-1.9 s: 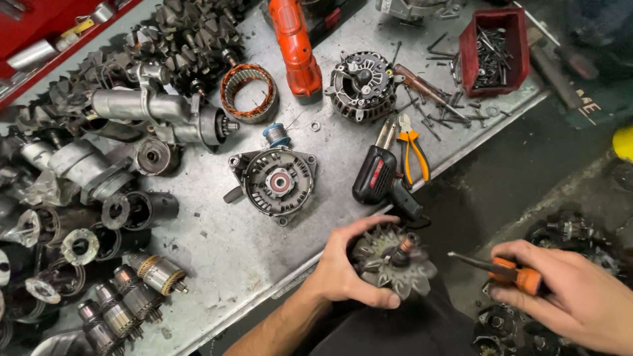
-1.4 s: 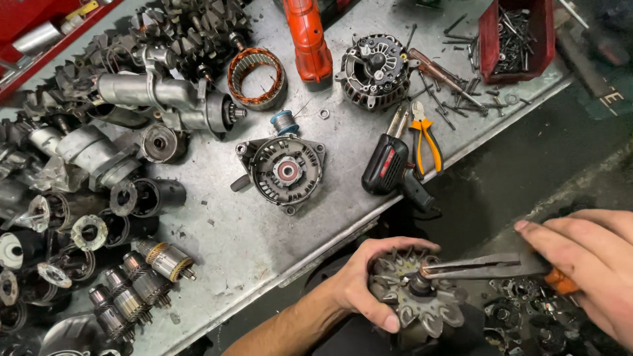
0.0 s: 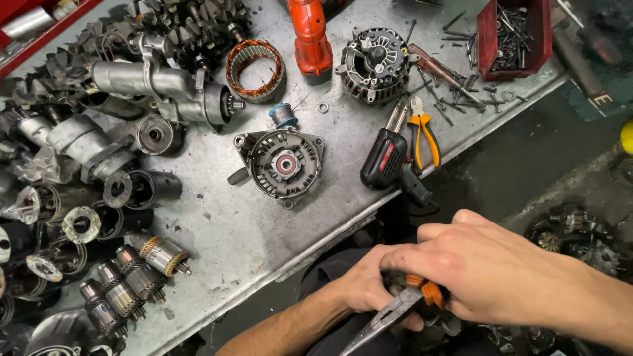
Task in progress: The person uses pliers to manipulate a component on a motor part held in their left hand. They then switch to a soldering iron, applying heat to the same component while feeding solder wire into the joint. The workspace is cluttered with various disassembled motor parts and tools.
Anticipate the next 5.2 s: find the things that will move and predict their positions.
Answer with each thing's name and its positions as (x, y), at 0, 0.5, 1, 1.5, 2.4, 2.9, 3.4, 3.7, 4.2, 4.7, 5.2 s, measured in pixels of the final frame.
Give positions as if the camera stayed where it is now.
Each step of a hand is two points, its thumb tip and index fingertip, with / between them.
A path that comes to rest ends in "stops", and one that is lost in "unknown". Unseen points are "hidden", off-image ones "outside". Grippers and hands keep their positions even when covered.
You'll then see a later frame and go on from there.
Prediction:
alternator rotor with copper slip rings: (427, 314) (417, 304) (418, 300) (418, 300) (419, 303) (408, 288) (415, 279) stops
orange-handled needle-nose pliers: (408, 299) (439, 250) (409, 245) (403, 242) (406, 245) (544, 338) (525, 351) (521, 354) (511, 345) (513, 351) outside
left hand: (415, 325)/(428, 282) (407, 315)/(432, 262) (401, 314)/(424, 261) (401, 313)/(425, 264) (406, 326)/(424, 267) (409, 333)/(414, 254) (426, 325)/(409, 238) (423, 320)/(408, 238) (420, 314)/(409, 239) stops
right hand: (440, 292)/(391, 268) (444, 274)/(426, 236) (419, 275)/(405, 234) (414, 274)/(400, 237) (411, 288)/(399, 237) (544, 351)/(533, 311) outside/(529, 328) outside/(527, 326) (524, 351)/(518, 314) outside/(522, 327) outside/(530, 352)

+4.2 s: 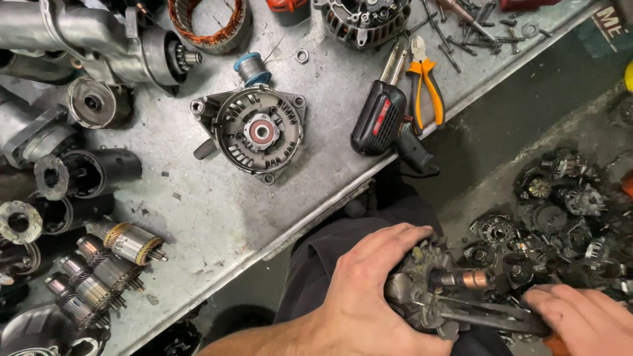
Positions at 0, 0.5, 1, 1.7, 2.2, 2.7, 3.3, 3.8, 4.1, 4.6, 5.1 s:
alternator rotor with copper slip rings: (427, 285) (426, 285) (429, 283) (432, 284) (430, 284) (429, 282) (430, 280) (429, 282) (428, 281) (428, 284) (413, 288)
orange-handled needle-nose pliers: (524, 323) (522, 322) (516, 330) (513, 323) (517, 323) (514, 325) (507, 318) (510, 313) (512, 311) (508, 311) (548, 305)
left hand: (439, 329)/(423, 237) (440, 326)/(424, 238) (438, 323)/(422, 236) (439, 327)/(425, 237) (437, 326)/(424, 236) (436, 325)/(424, 235) (439, 325)/(425, 234) (438, 327)/(423, 234) (439, 327)/(422, 235) (438, 329)/(423, 236) (416, 346)/(416, 232)
right hand: (539, 330)/(533, 291) (548, 341)/(532, 298) (546, 347)/(532, 310) (546, 339)/(527, 305) (544, 337)/(531, 307) (524, 352)/(517, 309) (535, 339)/(516, 306) (546, 327)/(526, 291) (544, 330)/(527, 291) (533, 319)/(522, 294) (545, 315)/(545, 284)

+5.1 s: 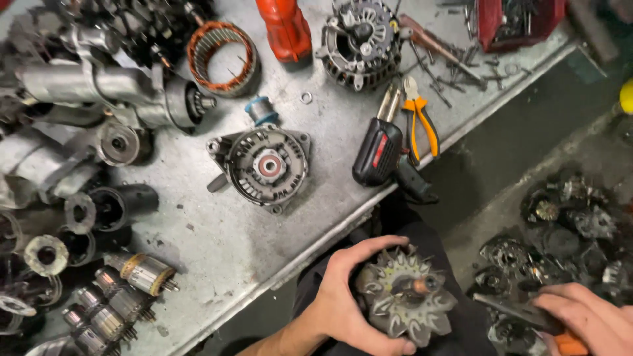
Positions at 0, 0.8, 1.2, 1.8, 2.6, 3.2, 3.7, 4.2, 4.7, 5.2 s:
alternator rotor with copper slip rings: (404, 295) (396, 251) (388, 222) (374, 237) (389, 244) (396, 247) (398, 247) (395, 249) (387, 245) (368, 280)
orange-handled needle-nose pliers: (544, 321) (497, 213) (510, 208) (481, 241) (497, 272) (497, 275) (496, 276) (494, 274) (498, 275) (531, 193)
left hand: (405, 346)/(407, 245) (365, 291)/(412, 207) (368, 260)/(394, 183) (394, 285)/(373, 196) (414, 283)/(380, 200) (419, 284)/(388, 203) (420, 283)/(387, 202) (417, 285)/(385, 206) (408, 276)/(374, 203) (334, 312)/(388, 228)
right hand: (543, 331)/(540, 300) (492, 234)/(495, 200) (506, 222)/(509, 188) (485, 263)/(471, 219) (531, 290)/(512, 246) (529, 296)/(522, 253) (530, 300)/(517, 251) (521, 314)/(515, 250) (523, 311)/(506, 263) (515, 217)/(534, 183)

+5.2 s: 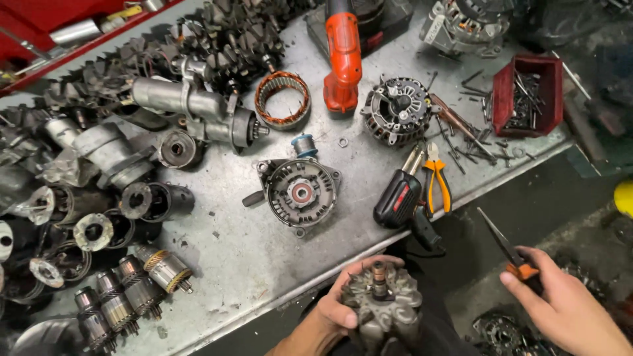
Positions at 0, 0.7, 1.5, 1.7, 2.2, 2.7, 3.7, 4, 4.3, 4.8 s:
alternator rotor with copper slip rings: (382, 302) (382, 273) (423, 199) (467, 219) (512, 314) (447, 347) outside (459, 350) (369, 321) (337, 272)
orange-handled needle-nose pliers: (516, 260) (485, 194) (465, 158) stops
left hand: (353, 322)/(401, 264) (355, 293)/(391, 239) (438, 218)/(391, 171) (479, 283)/(432, 206) outside outside/(397, 258) (406, 336)/(413, 294) (397, 343)/(408, 307) outside/(333, 257) (353, 303)/(319, 239)
right hand: (503, 277)/(519, 252) (486, 213)/(501, 191) (431, 235)/(427, 185) (500, 212)/(435, 174) (510, 259)/(452, 237) outside/(475, 273) unknown

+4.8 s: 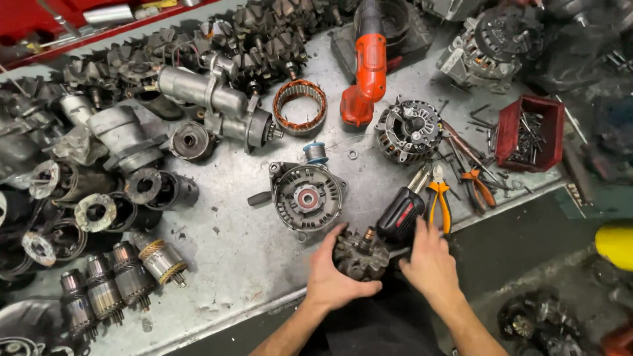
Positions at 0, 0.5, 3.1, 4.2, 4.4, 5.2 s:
alternator rotor with copper slip rings: (361, 255) (361, 251) (409, 185) stops
black soldering gun: (402, 216) (399, 217) (531, 265) (527, 288) (528, 294) (565, 315)
blue spool of solder wire: (315, 154) (315, 154) (315, 154) (315, 154) (315, 154) (356, 170)
left hand: (375, 283)/(343, 225) (377, 276)/(344, 223) (408, 198)/(379, 163) (425, 190)/(375, 154) (382, 164)/(359, 143) (364, 167)/(366, 147)
right hand: (402, 261)/(423, 215) (406, 250)/(428, 202) (491, 315)/(468, 277) (494, 327)/(484, 304) (488, 327)/(492, 287) (520, 352)/(515, 303)

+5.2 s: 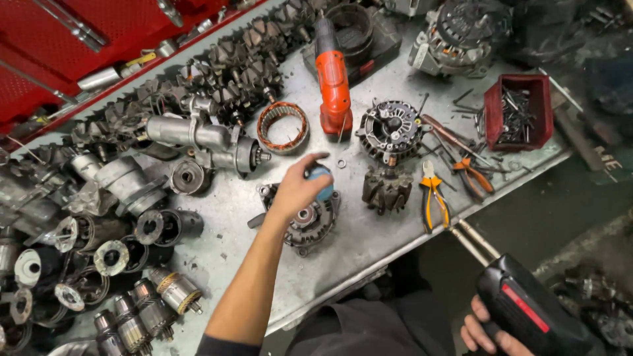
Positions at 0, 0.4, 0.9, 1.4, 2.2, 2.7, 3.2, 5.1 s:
alternator rotor with copper slip rings: (387, 188) (387, 188) (385, 181) (386, 183) (388, 165) stops
black soldering gun: (524, 305) (510, 293) (494, 268) (453, 213) (453, 202) (479, 215) (507, 229) hidden
blue spool of solder wire: (319, 182) (344, 227) (350, 181) (353, 176) (358, 186) (314, 174) (304, 169) (305, 170)
left hand: (326, 178)/(327, 158) (345, 200)/(352, 216) (379, 197)/(357, 172) (377, 188)/(362, 170) (379, 184)/(362, 174) (326, 180)/(332, 172) (326, 170)/(325, 171) (328, 175)/(329, 177)
right hand: (498, 344)/(490, 293) (487, 331)/(484, 280) (472, 306)/(466, 259) (418, 231)/(427, 209) (417, 218)/(425, 198) unknown

